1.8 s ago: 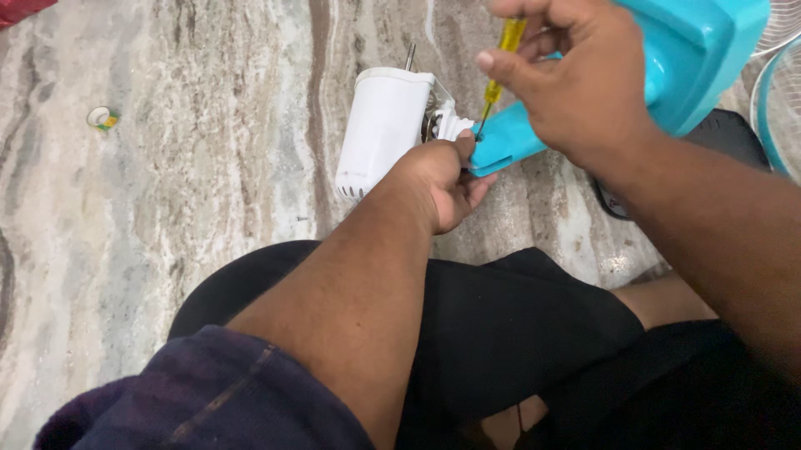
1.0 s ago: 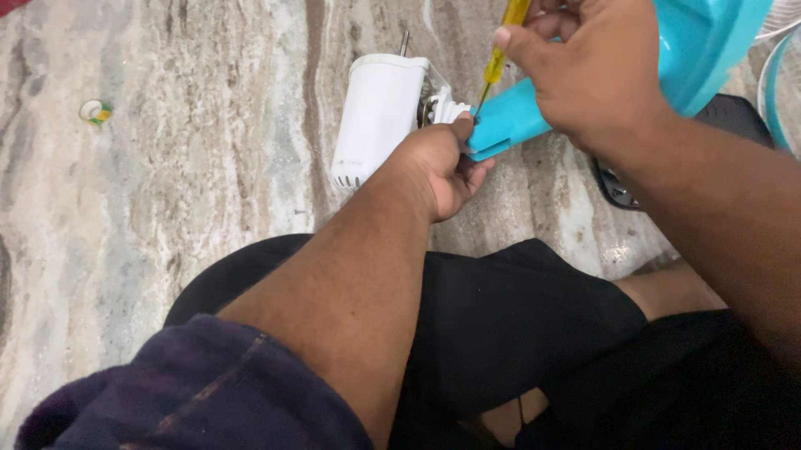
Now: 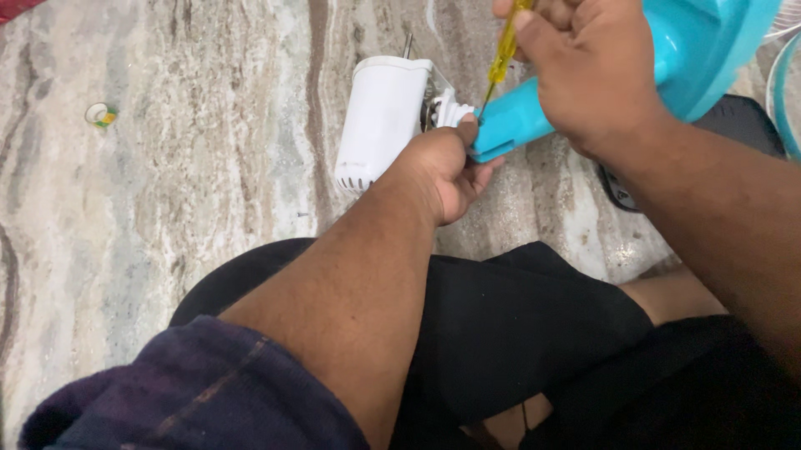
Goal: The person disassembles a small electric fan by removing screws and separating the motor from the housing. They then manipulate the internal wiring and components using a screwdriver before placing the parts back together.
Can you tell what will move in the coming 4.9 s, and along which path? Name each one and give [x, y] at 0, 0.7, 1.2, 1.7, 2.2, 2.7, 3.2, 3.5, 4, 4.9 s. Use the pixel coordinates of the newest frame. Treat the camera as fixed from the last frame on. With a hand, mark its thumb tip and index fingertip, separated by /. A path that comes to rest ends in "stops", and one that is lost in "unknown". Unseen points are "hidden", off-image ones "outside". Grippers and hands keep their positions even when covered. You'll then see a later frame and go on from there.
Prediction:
yellow screwdriver: [503, 56] [644, 127] [574, 163] [575, 70] [498, 64] [528, 79] [560, 93] [580, 103] [744, 171] [640, 186]
turquoise fan stand: [663, 56] [624, 32] [610, 24] [660, 39] [634, 36] [648, 42] [658, 38] [607, 48] [622, 41] [616, 32]
white fan motor: [386, 121] [369, 112] [367, 110] [362, 113] [364, 113] [365, 115] [367, 114] [358, 113] [356, 121] [368, 124]
long brass bolt: hidden hidden hidden hidden hidden hidden hidden hidden [672, 190] [591, 184]
left hand: [476, 120]/[489, 127] [450, 88]/[474, 119] [424, 64]/[459, 111] [454, 82]/[463, 116] [421, 62]/[464, 108] [411, 69]/[465, 114] [433, 77]/[472, 118] [425, 70]/[461, 114] [402, 84]/[458, 145] [578, 187]/[584, 140]
right hand: [515, 13]/[502, 3] [668, 80]/[686, 58] [568, 168]/[551, 167] [530, 86]/[543, 41] [458, 99]/[461, 67] [456, 97]/[471, 87] [453, 79]/[473, 77] [540, 9]/[527, 28] [665, 176]/[684, 183] [579, 204]/[566, 170]

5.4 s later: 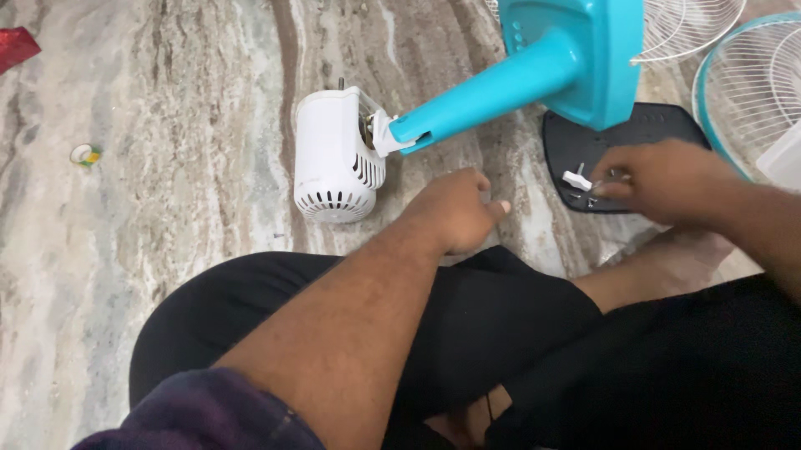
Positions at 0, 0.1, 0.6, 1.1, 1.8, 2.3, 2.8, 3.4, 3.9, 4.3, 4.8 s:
yellow screwdriver: [622, 177] [642, 166] [647, 160] [660, 116] [673, 98] [660, 109] [664, 95] [680, 81] [657, 100] [618, 135] [609, 157]
turquoise fan stand: [544, 65] [544, 65] [544, 65] [559, 76] [568, 76] [568, 82] [571, 80] [569, 73] [554, 76] [523, 99] [518, 119]
white fan motor: [335, 154] [335, 154] [335, 154] [340, 129] [336, 131] [322, 140] [314, 133] [309, 136] [287, 132] [255, 141] [269, 137]
long brass bolt: [578, 187] [583, 185] [608, 176] [598, 183] stops
left hand: [507, 206]/[484, 184] [510, 218]/[487, 195] [515, 230]/[489, 215] [376, 164]/[304, 109] [364, 165]/[304, 124] [377, 121]/[355, 122] [376, 129]/[380, 129] [370, 132]/[373, 127] [342, 114]/[349, 108] [299, 113]/[319, 106] [290, 90]/[324, 78]
right hand: [600, 194]/[604, 183] [611, 182]/[623, 172] [620, 174]/[634, 145] [622, 108]/[648, 80] [629, 99]/[670, 79] [615, 115]/[659, 77] [614, 108]/[657, 93] [623, 90]/[672, 74] [604, 115]/[650, 79] [565, 159]/[588, 141] [560, 181]/[591, 167]

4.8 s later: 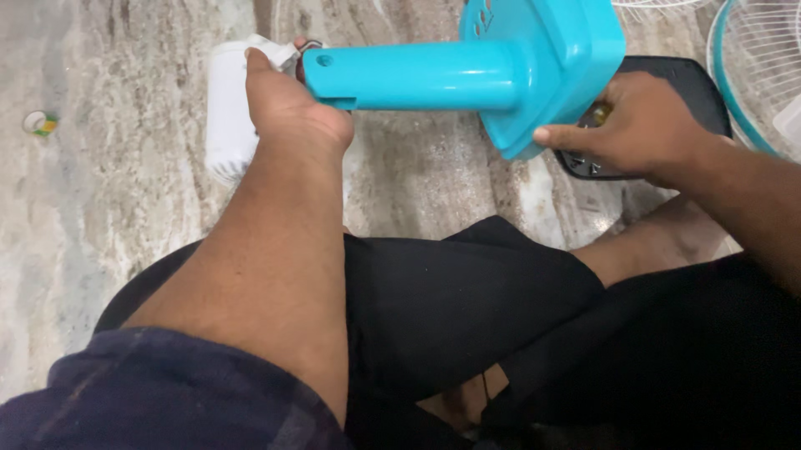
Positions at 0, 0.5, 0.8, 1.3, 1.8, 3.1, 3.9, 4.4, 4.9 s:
yellow screwdriver: [599, 114] [639, 81] [668, 58] [664, 59] hidden hidden hidden [585, 96] [532, 79]
turquoise fan stand: [498, 75] [545, 56] [558, 55] [570, 51] [593, 39] [487, 58] [483, 59] [509, 56] [505, 96]
white fan motor: [238, 110] [211, 117] [193, 118] [207, 129] [190, 122] [209, 136] [229, 142] stops
white sleeved wire bundle: hidden [326, 61] [331, 95] [364, 117] [352, 71] [393, 143] [340, 151] stops
left hand: [257, 58]/[293, 43] [216, 34]/[275, 51] [258, 75]/[258, 78] [308, 106]/[290, 113] [274, 54]/[258, 43] [321, 69]/[305, 99] [335, 23]/[337, 45] [465, 24]/[434, 10] [475, 72]/[452, 36]
right hand: [548, 143]/[582, 127] [581, 85]/[604, 73] [599, 81]/[633, 72] [616, 61]/[664, 46] [662, 34]/[691, 22] [561, 84]/[577, 93] [546, 102]/[551, 110] [546, 110]/[560, 96] [516, 88]/[519, 48]

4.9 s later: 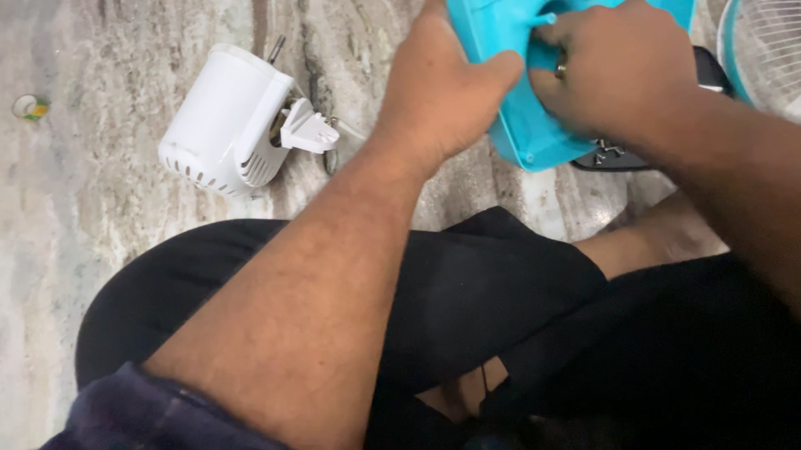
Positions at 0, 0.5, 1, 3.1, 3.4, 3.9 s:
yellow screwdriver: [562, 65] hidden hidden [650, 122] [698, 99] [745, 109]
turquoise fan stand: [538, 81] [532, 83] [533, 79] [560, 25] [459, 16] [474, 6]
black switch block with white buttons: hidden hidden [517, 98] [523, 125] stops
left hand: [508, 53]/[483, 11] [509, 60]/[480, 19] [462, 14]/[440, 6] unknown
right hand: [543, 73]/[550, 29] [549, 73]/[561, 67] [544, 130]/[540, 93] outside/[690, 24] outside/[785, 27] outside

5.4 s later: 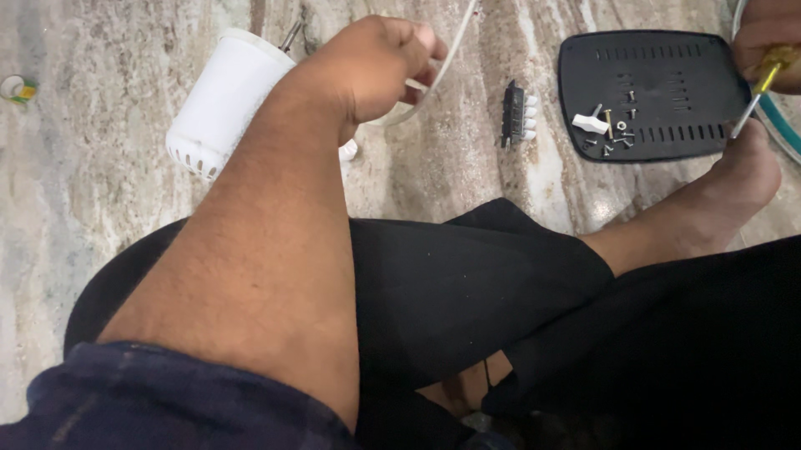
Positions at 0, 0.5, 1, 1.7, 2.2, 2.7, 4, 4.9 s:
yellow screwdriver: [766, 77] [740, 92] [716, 119] [721, 97] [690, 106] [614, 128] hidden [587, 70]
turquoise fan stand: hidden hidden [558, 17] [467, 4] [520, 12] [559, 21] [535, 49] [502, 101]
white sleeved wire bundle: [444, 65] hidden hidden [397, 11] [390, 52] hidden hidden [562, 23]
left hand: [429, 48]/[439, 63] outside/[392, 25] outside/[383, 28] [393, 35]/[410, 46] [385, 79]/[388, 73] [358, 24]/[355, 21] [358, 29]/[371, 47] [536, 15]/[489, 5]
right hand: outside outside/[794, 1] outside outside outside/[759, 6] outside/[656, 30] outside/[624, 13] outside/[570, 24]

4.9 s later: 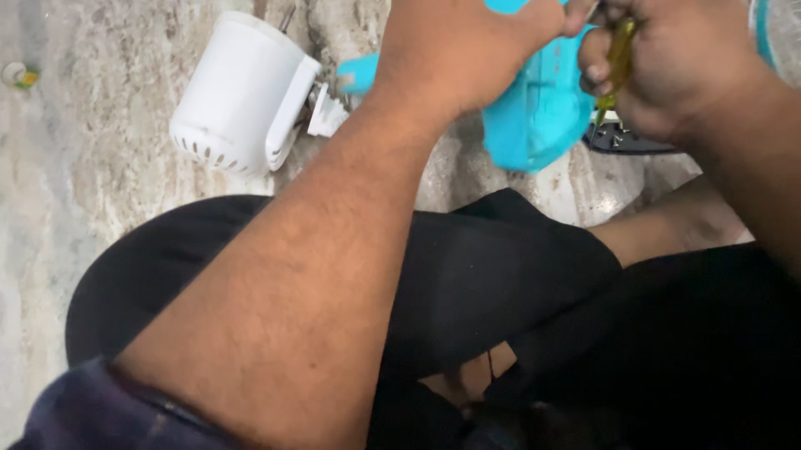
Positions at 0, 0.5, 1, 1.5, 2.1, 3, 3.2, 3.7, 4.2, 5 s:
yellow screwdriver: [618, 63] [633, 59] [625, 55] [617, 52] [610, 85] [600, 132] [593, 112] [590, 118] [592, 116] [605, 126]
turquoise fan stand: [526, 94] [510, 70] [514, 62] [489, 52] [491, 55] [464, 37] stops
white sleeved wire bundle: [593, 10] [522, 26] [504, 49] [490, 38] [486, 79] [529, 36] [525, 20] [549, 25] [552, 31] [552, 43]
white cylindrical capacitor: hidden hidden hidden [492, 104] [543, 166] [536, 119] [528, 110] [541, 116] [542, 118] hidden
left hand: [569, 0]/outside outside outside outside [430, 29]/[357, 4] [513, 34]/[508, 28] [513, 8]/[509, 19] [519, 34]/[521, 43] [521, 33]/[527, 50] [536, 43]/[532, 42]
right hand: outside/[603, 11] outside/[641, 10] [523, 108]/[522, 63] [575, 78]/[567, 79] [536, 125]/[542, 115] [558, 55]/[536, 55] [564, 31]/[535, 44] [570, 25]/[552, 45] [564, 28]/[553, 47] [573, 36]/[571, 61]

